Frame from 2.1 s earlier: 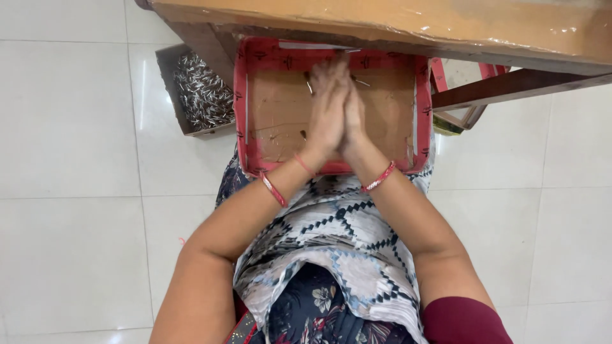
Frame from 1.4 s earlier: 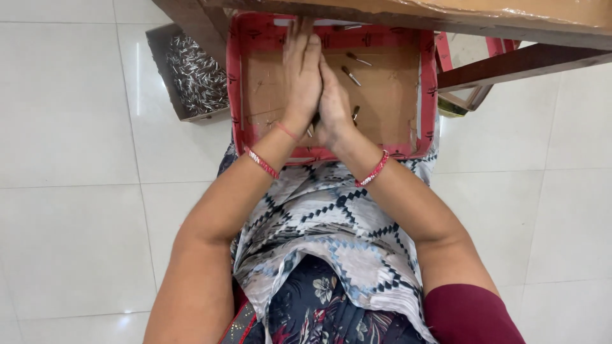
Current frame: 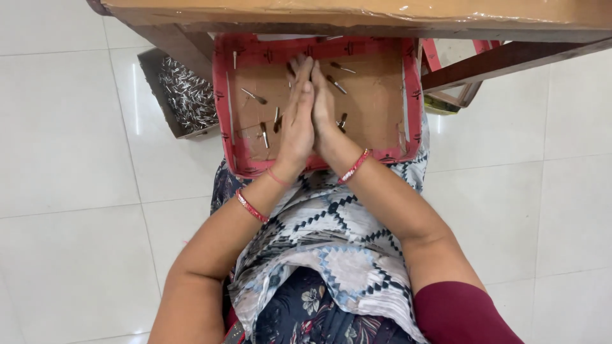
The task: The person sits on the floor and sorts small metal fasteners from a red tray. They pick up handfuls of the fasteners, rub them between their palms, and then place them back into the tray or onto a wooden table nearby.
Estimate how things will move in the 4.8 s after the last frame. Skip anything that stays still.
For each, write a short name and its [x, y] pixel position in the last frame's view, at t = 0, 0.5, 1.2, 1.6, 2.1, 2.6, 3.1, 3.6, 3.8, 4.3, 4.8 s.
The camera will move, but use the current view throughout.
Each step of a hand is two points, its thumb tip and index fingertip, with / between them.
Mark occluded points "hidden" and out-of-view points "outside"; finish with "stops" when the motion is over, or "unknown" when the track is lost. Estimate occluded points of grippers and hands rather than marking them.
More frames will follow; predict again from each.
first bunch of small metal brush tips: [313, 115] [327, 116] [324, 112] [321, 109] [322, 112] [332, 112] [298, 123] [292, 129] [291, 131] [316, 126] [316, 117]
left hand: [303, 82]/[303, 58] [318, 89]/[322, 62] [316, 75]/[320, 51] [317, 74]/[323, 50] [317, 81]/[319, 53] [324, 82]/[327, 54] [274, 99]/[284, 54] [268, 122]/[286, 67] [267, 127]/[285, 71] [306, 94]/[306, 59] [308, 82]/[310, 52]
right hand: [309, 75]/[294, 67] [329, 73]/[307, 63] [347, 71]/[315, 61] [341, 70]/[315, 57] [339, 70]/[307, 57] [347, 69]/[312, 55] [343, 99]/[295, 81] [352, 116]/[293, 80] [354, 119]/[293, 83] [337, 90]/[308, 73] [340, 75]/[307, 63]

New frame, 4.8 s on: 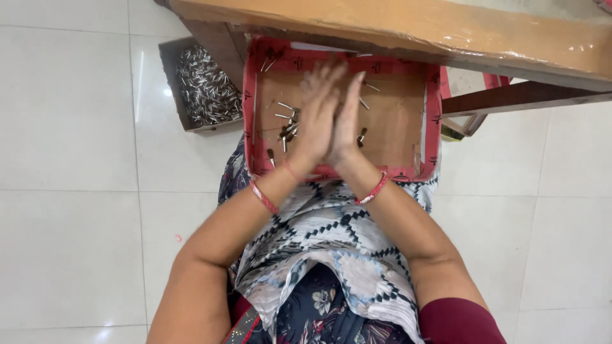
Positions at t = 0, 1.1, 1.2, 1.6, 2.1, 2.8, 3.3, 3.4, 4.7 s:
first bunch of small metal brush tips: [334, 122] [330, 125] [307, 124] [338, 131] [322, 127] [318, 140] [320, 126] [320, 129] [312, 142]
left hand: [332, 87]/[337, 58] [332, 100]/[339, 75] [320, 87]/[324, 63] [337, 101]/[348, 71] [312, 100]/[329, 60] [294, 125]/[319, 72] [269, 121]/[299, 75] [268, 127]/[299, 82] [309, 153]/[333, 126]
right hand: [363, 84]/[329, 68] [344, 92]/[322, 72] [339, 96]/[317, 75] [351, 93]/[331, 71] [362, 111]/[316, 96] [365, 131]/[317, 102] [312, 125]/[307, 106] [312, 125]/[305, 108] [313, 143]/[301, 117]

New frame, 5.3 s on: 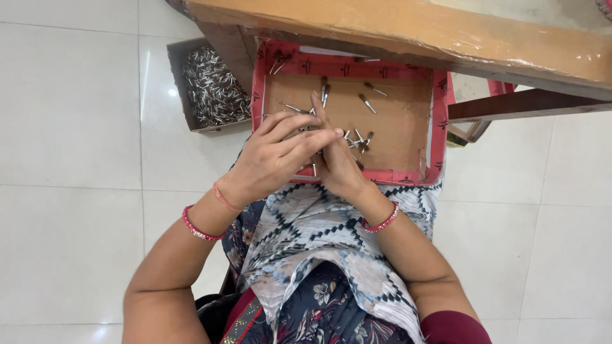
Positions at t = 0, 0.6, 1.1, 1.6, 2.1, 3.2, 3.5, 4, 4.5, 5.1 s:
first bunch of small metal brush tips: [314, 140] [305, 140] [304, 140] [303, 138] [303, 136] [300, 134] [299, 134] [311, 138] stops
red-edged cardboard tray: [349, 116] [349, 116] [349, 116] [349, 116] [349, 116] [349, 116] [349, 116] [345, 112] [356, 131] [358, 131]
left hand: [313, 157]/[335, 133] [308, 140]/[305, 98] [303, 142]/[293, 87] [296, 144]/[283, 92] [292, 138]/[285, 109] [292, 153]/[296, 112] [293, 150]/[296, 113] [260, 131]/[247, 93] [270, 146]/[268, 116] [309, 166]/[318, 153]
right hand: [315, 151]/[315, 97] [313, 142]/[310, 124] [316, 139]/[311, 129] [315, 142]/[305, 129] [315, 139]/[309, 130] [310, 150]/[301, 131] [312, 150]/[298, 135] [327, 102]/[333, 68] [368, 166]/[369, 158] [356, 173]/[358, 163]

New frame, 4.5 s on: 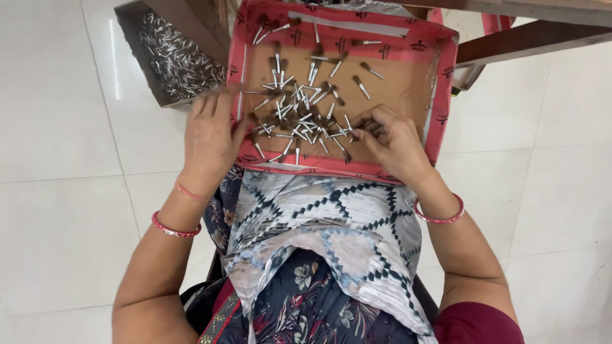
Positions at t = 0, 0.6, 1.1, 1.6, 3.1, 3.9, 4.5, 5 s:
left hand: [246, 120]/[238, 86] [293, 138]/[301, 123] [322, 130]/[326, 120] [328, 141]/[331, 130] [327, 171]/[329, 157] [342, 174]/[329, 164] [233, 115]/[218, 102] [242, 120]/[230, 97]
right hand: [358, 132]/[359, 124] [346, 141]/[347, 130] [353, 137]/[354, 127] [353, 147]/[351, 137] [344, 163]/[345, 155] [349, 177]/[341, 159] [358, 160]/[353, 164] [357, 163]/[351, 155]

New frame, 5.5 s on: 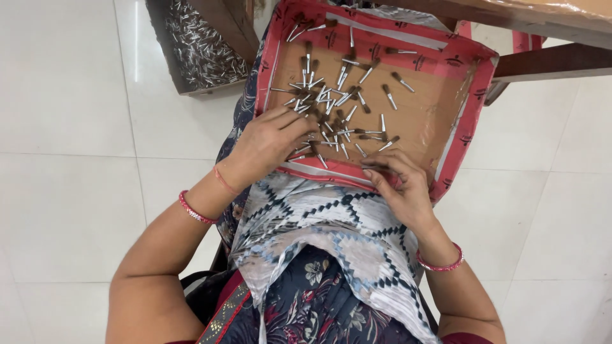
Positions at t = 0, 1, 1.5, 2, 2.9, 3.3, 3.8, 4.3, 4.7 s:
red-edged cardboard tray: [373, 103] [412, 46] stops
left hand: [301, 139]/[314, 122] [349, 103]/[356, 86] [347, 88]/[355, 72] outside outside outside outside outside outside
right hand: [368, 173]/[365, 160] outside outside outside outside outside outside outside outside

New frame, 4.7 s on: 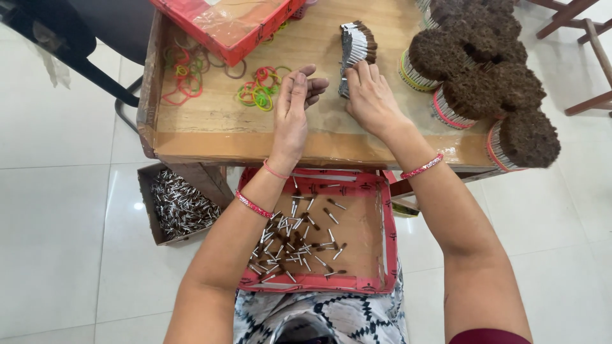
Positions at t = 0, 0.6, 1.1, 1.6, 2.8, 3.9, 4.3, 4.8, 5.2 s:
second bunch of small metal brush tips: [352, 82] [362, 84] [381, 93] [392, 85] [330, 227] [311, 213] [330, 223] [347, 216] [342, 214]
left hand: [298, 77]/[313, 69] [306, 78]/[319, 75] [370, 125]/[368, 64] [358, 107]/[352, 93] [331, 253]/[350, 217] [288, 185]/[308, 177] [331, 201]/[333, 183] [339, 193]/[340, 175] [337, 186]/[334, 169]
right hand: [354, 100]/[347, 74] [353, 97]/[359, 77] [376, 86]/[373, 73] [385, 78]/[382, 70] [321, 230]/[316, 210] [328, 196]/[313, 191] [333, 201]/[317, 185] [347, 193]/[334, 181] [343, 191]/[328, 179]

